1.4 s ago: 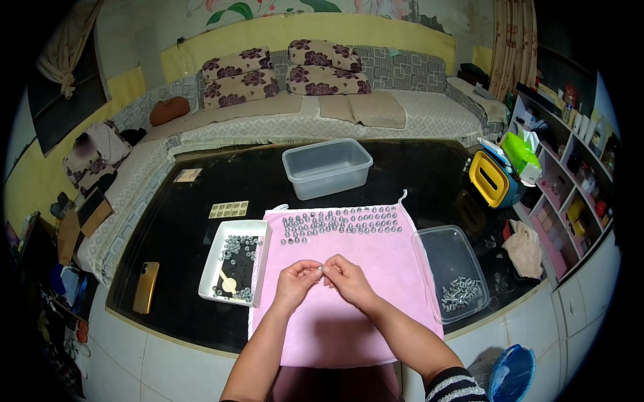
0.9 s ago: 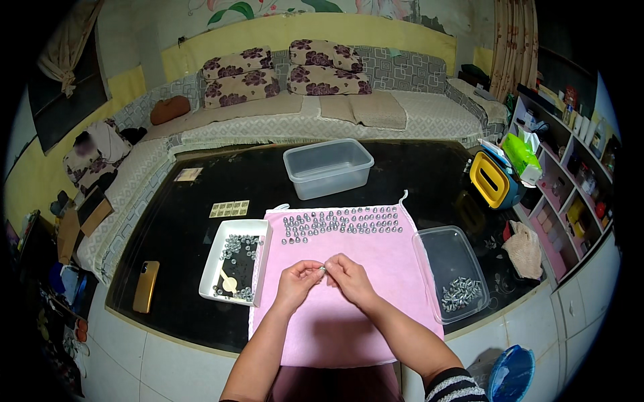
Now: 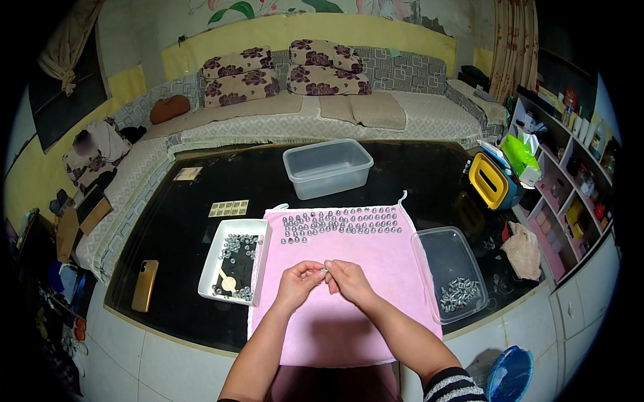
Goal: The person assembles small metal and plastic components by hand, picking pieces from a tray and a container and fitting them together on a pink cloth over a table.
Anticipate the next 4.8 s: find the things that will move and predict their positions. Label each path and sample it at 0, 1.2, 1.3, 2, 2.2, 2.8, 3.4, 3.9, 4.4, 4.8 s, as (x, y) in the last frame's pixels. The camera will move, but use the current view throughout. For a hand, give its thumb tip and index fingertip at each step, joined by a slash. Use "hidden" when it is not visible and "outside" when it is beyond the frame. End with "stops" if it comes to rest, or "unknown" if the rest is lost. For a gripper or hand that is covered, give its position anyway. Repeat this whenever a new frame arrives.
small silver bolt with nut: (325, 270) (326, 271) (326, 271) (323, 272) (322, 272) (326, 271) (330, 271) (317, 238) stops
left hand: (322, 272)/(323, 267) (323, 273)/(324, 269) (323, 273)/(324, 268) (320, 271)/(321, 268) (320, 270)/(320, 267) (322, 272)/(320, 269) (315, 266)/(314, 266) (301, 256)/(300, 257) unknown
right hand: (328, 263)/(328, 279) (329, 263)/(327, 280) (329, 263)/(327, 280) (322, 277)/(324, 277) (322, 277)/(324, 278) (328, 270)/(329, 269) (329, 269)/(332, 269) (321, 240)/(322, 238) (315, 239)/(316, 237) (337, 260)/(337, 256)

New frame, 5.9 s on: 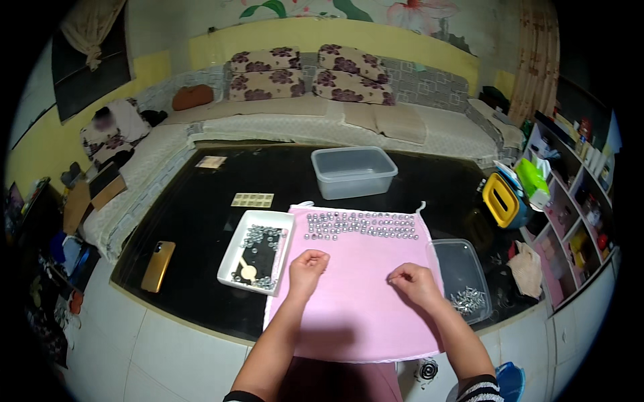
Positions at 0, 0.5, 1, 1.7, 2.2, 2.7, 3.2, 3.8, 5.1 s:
small silver bolt: (389, 280) (360, 279) (364, 267) (361, 268) (342, 262) stops
small silver nut: hidden hidden hidden (282, 241) (336, 262) stops
left hand: (327, 258)/(325, 258) (329, 267)/(326, 266) (253, 257)/(251, 248) (284, 246)/(281, 242) (333, 264)/(330, 257) (337, 266)/(335, 259) stops
right hand: (394, 280)/(394, 278) (365, 279)/(362, 278) (366, 273)/(367, 270) (363, 266)/(364, 263) (348, 260)/(348, 257) (348, 257)/(344, 255) stops

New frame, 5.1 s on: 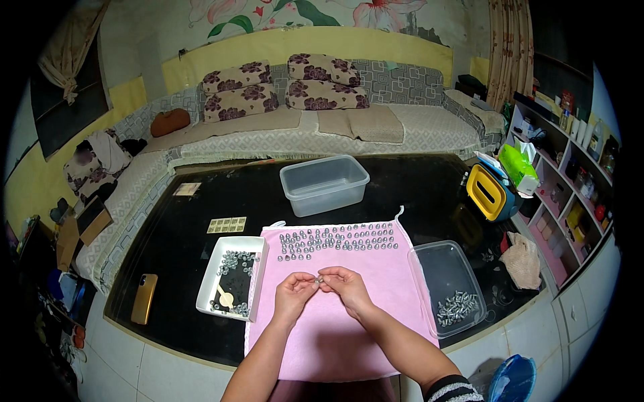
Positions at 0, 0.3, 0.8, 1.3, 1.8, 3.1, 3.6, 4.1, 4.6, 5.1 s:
right hand: (325, 277)/(320, 273) (324, 278)/(320, 274) (322, 281)/(320, 279) (322, 282)/(321, 284) (323, 282)/(322, 283) (323, 279)/(322, 294) (322, 280)/(322, 289) (323, 280)/(324, 286) stops

